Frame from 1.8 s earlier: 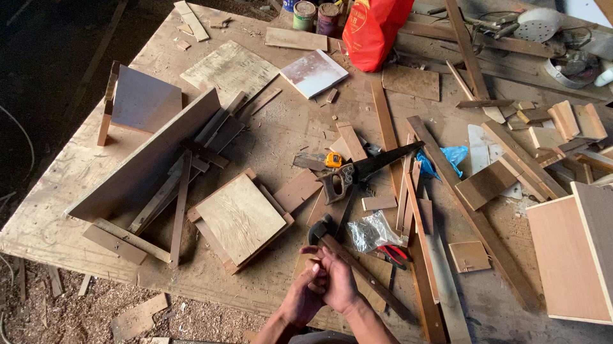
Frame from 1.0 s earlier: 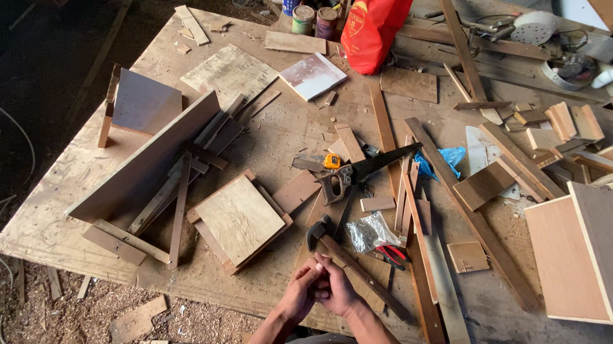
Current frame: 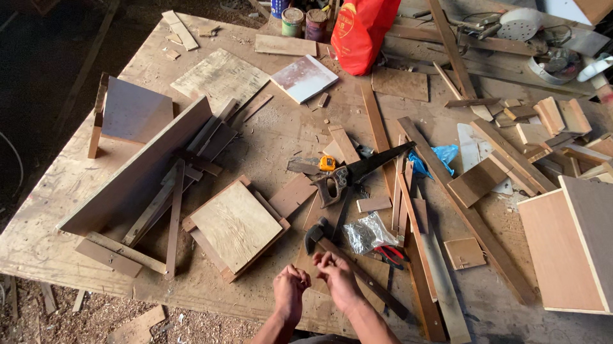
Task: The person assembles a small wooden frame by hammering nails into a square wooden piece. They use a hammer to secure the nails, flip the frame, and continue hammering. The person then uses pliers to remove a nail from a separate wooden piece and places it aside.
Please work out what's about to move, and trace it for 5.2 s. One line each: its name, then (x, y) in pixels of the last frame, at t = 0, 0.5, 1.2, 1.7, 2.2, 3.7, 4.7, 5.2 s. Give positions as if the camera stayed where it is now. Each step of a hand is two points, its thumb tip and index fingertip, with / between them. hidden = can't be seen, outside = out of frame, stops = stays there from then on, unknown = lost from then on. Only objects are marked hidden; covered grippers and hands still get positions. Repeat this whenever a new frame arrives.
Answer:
claw hammer with wooden handle: (349, 266) (349, 266) (349, 266) (349, 266) (349, 266) (346, 251) (346, 243) (356, 243)
left hand: (300, 278)/(296, 274) (295, 255)/(307, 269) (285, 241)/(303, 250) (274, 235)/(298, 238) (266, 240)/(293, 235) (234, 248)/(219, 255) (270, 264)/(253, 258) (248, 271)/(229, 260)
right hand: (320, 265)/(324, 268) (311, 259)/(302, 270) (298, 258)/(296, 267) (299, 260)/(297, 265) (295, 262)/(297, 265) (338, 253)/(347, 242) (340, 247)/(350, 232) (282, 228)/(284, 213)

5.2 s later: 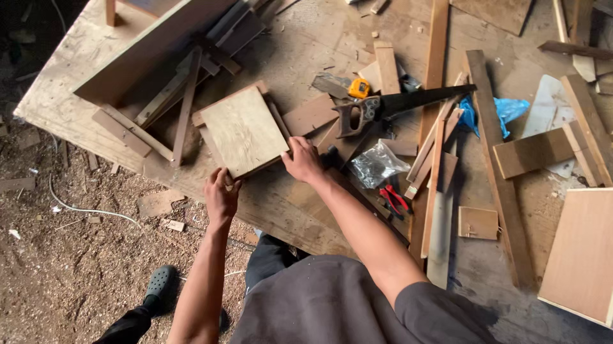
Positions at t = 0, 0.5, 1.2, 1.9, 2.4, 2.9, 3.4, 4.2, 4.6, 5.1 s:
square wooden frame with pale plywood top: (244, 132) (244, 154) (225, 154) (225, 154) (225, 154) (225, 154) (225, 154) (225, 154) (225, 154) (240, 152)
claw hammer with wooden handle: (356, 193) (356, 193) (340, 188) (350, 185) (360, 181) (370, 182) (370, 182) (370, 182) (362, 173) (356, 168)
wide dark brown board: (359, 208) (359, 208) (359, 208) (316, 198) (312, 198) (318, 196) (333, 183) (426, 165) (423, 176) (423, 176)
short pinkish-brown plank: (309, 116) (309, 116) (301, 109) (291, 77) stops
left hand: (240, 183)/(224, 168) (221, 199)/(209, 180) (286, 129)/(283, 102) (307, 220)/(314, 197) (308, 231)/(331, 189) (312, 222)/(333, 175) (313, 126)/(312, 127) (347, 174)/(343, 172) (311, 195)/(302, 183) (246, 202)/(212, 169)
right hand: (284, 153)/(291, 137) (278, 192)/(284, 178) (313, 185)/(330, 171) (337, 176)/(348, 169) (331, 195)/(354, 177) (316, 229)/(333, 192) (357, 205)/(352, 195) (400, 191)/(421, 177) (357, 183)/(371, 171) (353, 175)/(365, 162)

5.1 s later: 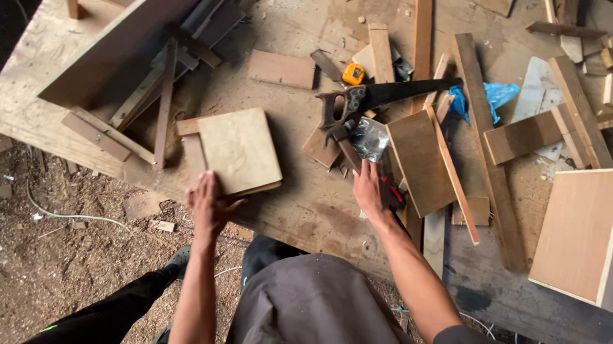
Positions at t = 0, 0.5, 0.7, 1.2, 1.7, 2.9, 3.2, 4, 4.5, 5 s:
square wooden frame with pale plywood top: (235, 153) (256, 139) (257, 141) (255, 138) (254, 139) (249, 143) (261, 148) (274, 158) stops
claw hammer with wooden handle: (356, 164) (315, 175) (311, 171) (312, 169) (300, 171) (300, 169) (304, 178) (307, 203) (311, 205) (317, 203)
left hand: (245, 204)/(208, 172) (257, 186)/(234, 163) (239, 184)/(211, 166) (236, 174)/(227, 171) (241, 172)/(226, 166) (236, 179)/(228, 172) (242, 183)/(234, 175) (246, 186)/(241, 175) (246, 187)/(241, 175) (258, 197)/(255, 167)
right hand: (353, 170)/(364, 157) (308, 171)/(319, 170) (296, 157)/(308, 163) (301, 159)/(308, 158) (292, 166)/(298, 163) (290, 168)/(298, 157) (297, 176)/(305, 167) (302, 200)/(315, 192) (306, 199)/(317, 192) (309, 197)/(318, 192)

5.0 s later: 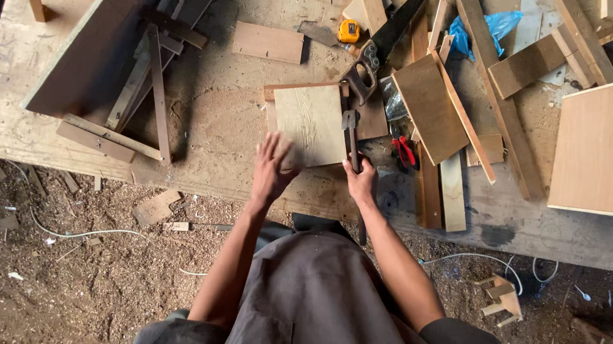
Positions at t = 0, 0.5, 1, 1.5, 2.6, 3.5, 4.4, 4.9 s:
square wooden frame with pale plywood top: (308, 125) (309, 122) (310, 120) (311, 119) (309, 121) (312, 122) (306, 128) (285, 126)
claw hammer with wooden handle: (355, 164) (357, 163) (361, 171) (360, 178) (360, 174) (348, 180) (366, 167) (353, 148)
left hand: (299, 169)/(292, 139) (300, 164)/(300, 143) (311, 159)/(315, 150) (312, 156)/(316, 151) (314, 164)/(311, 151) (305, 167)/(304, 145) (279, 173)/(299, 151) (301, 170)/(293, 151)
right hand: (345, 161)/(351, 154) (345, 165)/(355, 166) (353, 175)/(361, 174) (354, 181)/(363, 182) (354, 177)/(361, 178) (344, 183)/(350, 181) (363, 169)/(370, 169) (351, 153)/(355, 155)

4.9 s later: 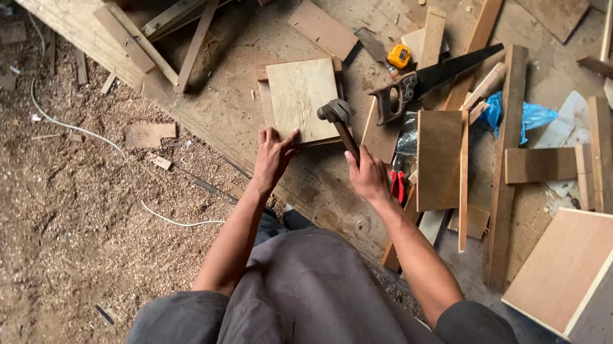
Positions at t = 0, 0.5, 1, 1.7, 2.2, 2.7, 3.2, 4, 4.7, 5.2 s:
claw hammer with wooden handle: (353, 150) (345, 154) (345, 155) (344, 154) (344, 153) (345, 152) (343, 152) stops
left hand: (296, 150)/(298, 128) (291, 136)/(297, 122) (289, 135)/(295, 121) (278, 133)/(297, 116) (289, 136)/(296, 116) (283, 138)/(291, 117) (284, 134)/(292, 114) (290, 131)/(290, 113) stops
right hand: (349, 153)/(352, 158) (342, 156)/(346, 155) (341, 157)/(344, 161) (340, 156)/(344, 159) (342, 155)/(345, 156) (342, 156)/(345, 159) (340, 156)/(345, 158) (339, 159)/(343, 161) stops

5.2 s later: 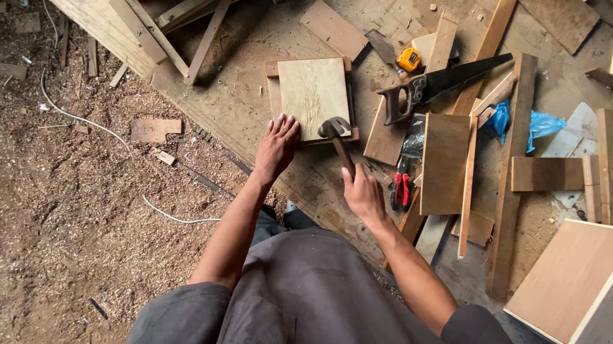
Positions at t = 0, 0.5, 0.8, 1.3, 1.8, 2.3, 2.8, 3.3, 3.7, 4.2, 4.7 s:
square wooden frame with pale plywood top: (312, 99) (313, 97) (311, 101) (312, 103) (310, 102) (311, 103) (312, 104) (312, 104) (308, 111) (307, 110) (307, 102)
claw hammer with wooden handle: (348, 163) (347, 159) (345, 162) (376, 156) (343, 165) (346, 162) (342, 171) (371, 184) (383, 192) (379, 187) (370, 177)
left hand: (296, 136)/(297, 120) (293, 138)/(297, 120) (294, 139)/(296, 120) (290, 141)/(294, 122) (289, 142)/(292, 123) (290, 140)/(289, 120) (289, 139)/(287, 118) (293, 116)/(280, 118) (282, 116)/(279, 128) (286, 87)/(270, 101) (326, 123)/(330, 86)
right hand: (344, 168)/(347, 172) (341, 162)/(352, 160) (342, 170)/(345, 173) (365, 168)/(378, 163) (339, 170)/(348, 172) (340, 169)/(349, 166) (338, 174)/(347, 174) (363, 182)/(375, 180) (376, 188)/(387, 188) (373, 185)/(385, 181) (363, 182)/(378, 174)

